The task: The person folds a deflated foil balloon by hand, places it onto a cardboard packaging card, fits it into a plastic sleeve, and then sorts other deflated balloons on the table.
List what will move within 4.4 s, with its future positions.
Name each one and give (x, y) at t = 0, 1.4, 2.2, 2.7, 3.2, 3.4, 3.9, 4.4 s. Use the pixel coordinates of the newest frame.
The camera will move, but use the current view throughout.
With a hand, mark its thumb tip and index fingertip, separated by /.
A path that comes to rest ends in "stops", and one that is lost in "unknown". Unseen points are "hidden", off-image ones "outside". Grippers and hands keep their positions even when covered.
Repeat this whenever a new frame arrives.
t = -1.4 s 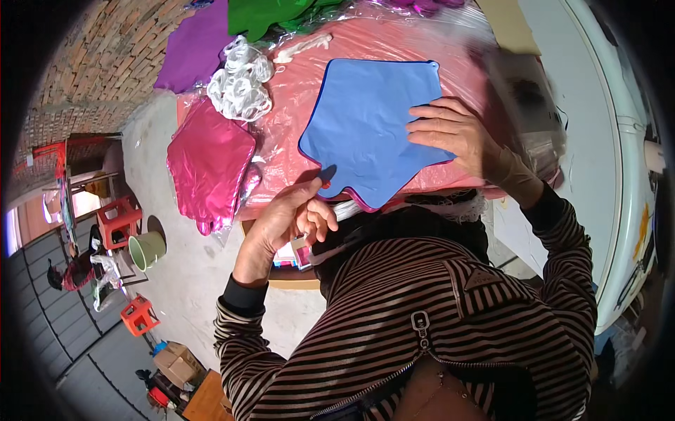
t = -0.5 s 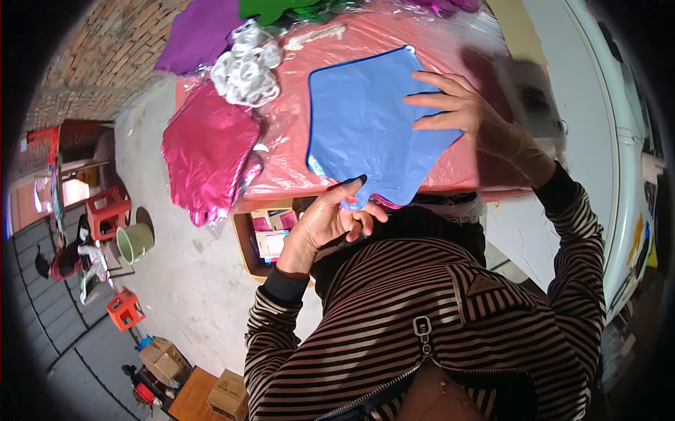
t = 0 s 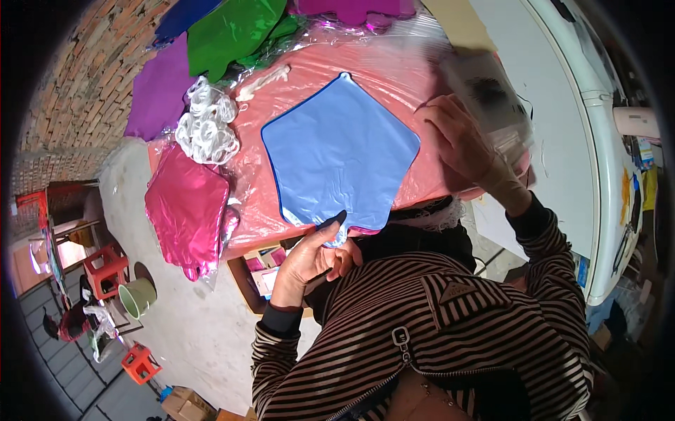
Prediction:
stack of light blue and pink foil balloons: (337, 156) (333, 175) (335, 176) (335, 177) (335, 181) (335, 180) (336, 178) (346, 176)
left hand: (331, 217)/(354, 245) (323, 229)/(334, 230) (318, 220)/(327, 231) (322, 219)/(326, 235) (326, 228)/(330, 237) (329, 227)/(331, 238) (320, 230)/(312, 239) (317, 225)/(310, 232)
right hand: (429, 127)/(419, 115) (361, 102)/(336, 97) (367, 99)/(343, 95) (362, 99)/(340, 94) (311, 118)/(305, 113) (311, 118)/(304, 112) (364, 108)/(342, 99) (408, 166)/(382, 161)

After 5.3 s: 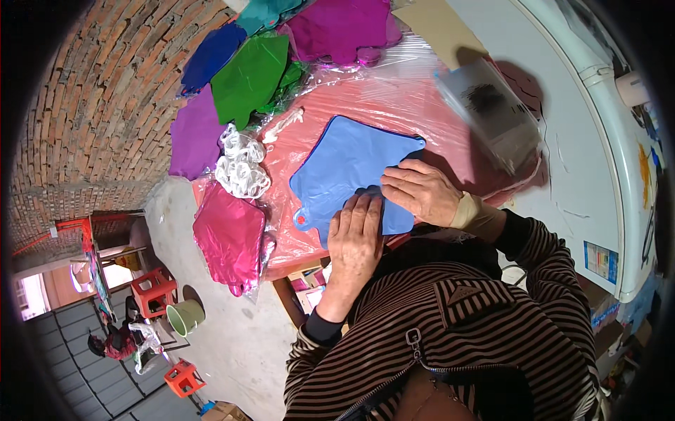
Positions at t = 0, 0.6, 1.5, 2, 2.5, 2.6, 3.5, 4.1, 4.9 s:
left hand: (381, 229)/(376, 197) (379, 216)/(376, 184) (390, 227)/(377, 181) (392, 227)/(380, 181) (393, 228)/(380, 182) (393, 227)/(378, 182) (384, 216)/(377, 180) (382, 220)/(375, 181) (380, 220)/(375, 180)
right hand: (401, 201)/(388, 188) (407, 199)/(393, 189) (405, 128)/(395, 119) (344, 126)/(324, 123) (343, 124)/(325, 123) (343, 126)/(323, 126) (379, 374)/(331, 352) (377, 328)/(349, 312) (429, 197)/(417, 188)

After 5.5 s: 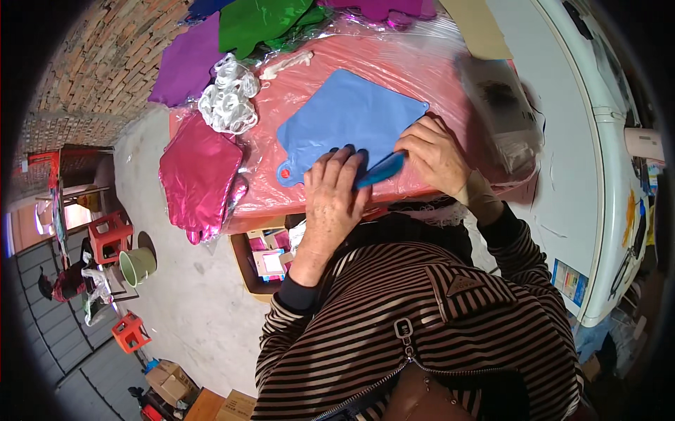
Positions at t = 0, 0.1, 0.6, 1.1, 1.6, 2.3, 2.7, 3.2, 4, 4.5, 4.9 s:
left hand: (366, 189)/(360, 153) (353, 188)/(343, 164) (322, 163)/(313, 174) (321, 164)/(313, 172) (314, 161)/(305, 168) (402, 171)/(385, 126) (377, 172)/(356, 130) (370, 169)/(358, 131) (373, 168)/(360, 131) unknown
right hand: (408, 152)/(401, 146) (403, 149)/(402, 144) (393, 131)/(401, 129) (402, 126)/(410, 125) (402, 127)/(410, 128) (401, 123)/(407, 124) (399, 123)/(404, 118) (391, 186)/(386, 131) (347, 91)/(331, 74) (344, 110)/(332, 89) (368, 129)/(353, 121)

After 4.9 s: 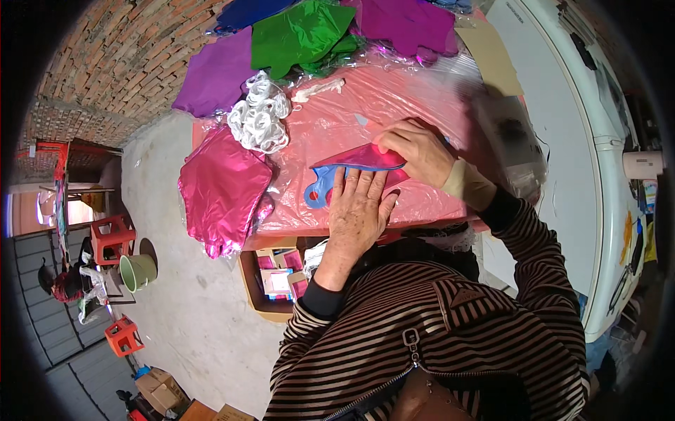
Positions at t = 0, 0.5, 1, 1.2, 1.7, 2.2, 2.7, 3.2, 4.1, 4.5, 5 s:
left hand: (395, 195)/(383, 161) (397, 196)/(383, 170) (396, 197)/(379, 173) (385, 193)/(370, 172) (332, 193)/(315, 173) (375, 179)/(373, 134) (373, 179)/(380, 137) (378, 179)/(391, 144) (379, 180)/(388, 139) (386, 175)/(385, 139) (386, 173)/(384, 139)
right hand: (392, 159)/(378, 150) (398, 174)/(382, 159) (400, 172)/(384, 155) (401, 172)/(385, 156) (400, 172)/(384, 156) (398, 172)/(385, 156) (415, 185)/(405, 162) (390, 207)/(389, 162) (395, 172)/(389, 176) (396, 169)/(397, 157) (402, 168)/(393, 150)

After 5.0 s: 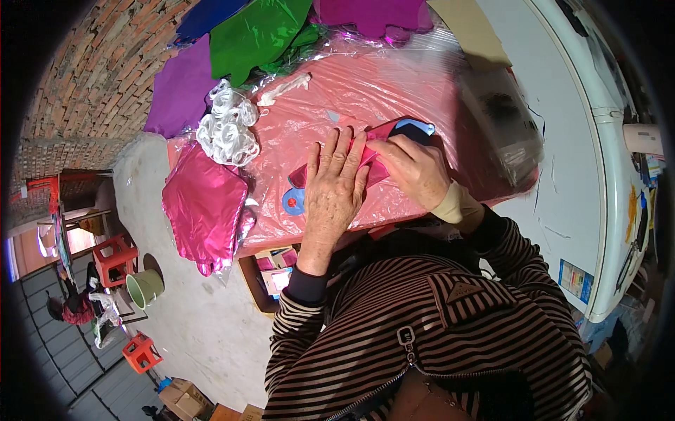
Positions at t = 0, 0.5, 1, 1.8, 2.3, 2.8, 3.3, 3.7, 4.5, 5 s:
stack of light blue and pink foil balloons: (361, 161) (362, 162) (363, 162) (359, 170) (360, 169) (364, 178) (360, 188) (367, 188) (360, 173) (369, 186)
left hand: (368, 168)/(362, 133) (365, 169)/(369, 137) (370, 172)/(372, 141) (391, 182)/(369, 143) (378, 184)/(357, 146) (363, 165)/(332, 137) (375, 176)/(368, 134) (376, 177)/(387, 135) (381, 184)/(392, 139) (382, 184)/(392, 138)
right hand: (385, 160)/(372, 143) (392, 166)/(380, 151) (396, 174)/(386, 158) (374, 177)/(366, 131) (382, 183)/(376, 127) (379, 219)/(398, 159) (390, 250)/(387, 195) (418, 226)/(397, 206) (397, 214)/(378, 205) (400, 221)/(378, 213)

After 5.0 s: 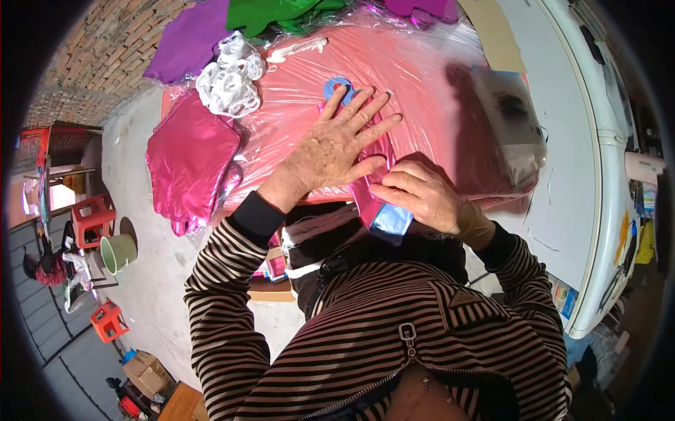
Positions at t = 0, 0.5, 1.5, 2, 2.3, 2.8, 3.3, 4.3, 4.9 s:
stack of light blue and pink foil balloons: (368, 161) (369, 163) (368, 162) (360, 139) (358, 135) (353, 137) (345, 135) (350, 136) (352, 135)
right hand: (395, 203)/(374, 189) (405, 178)/(387, 149) (395, 199)/(375, 183) (378, 162)/(377, 151) (368, 130)/(379, 127) (367, 125)/(377, 125) (366, 128)/(375, 128) (363, 124)/(373, 121) (385, 137)/(396, 137)

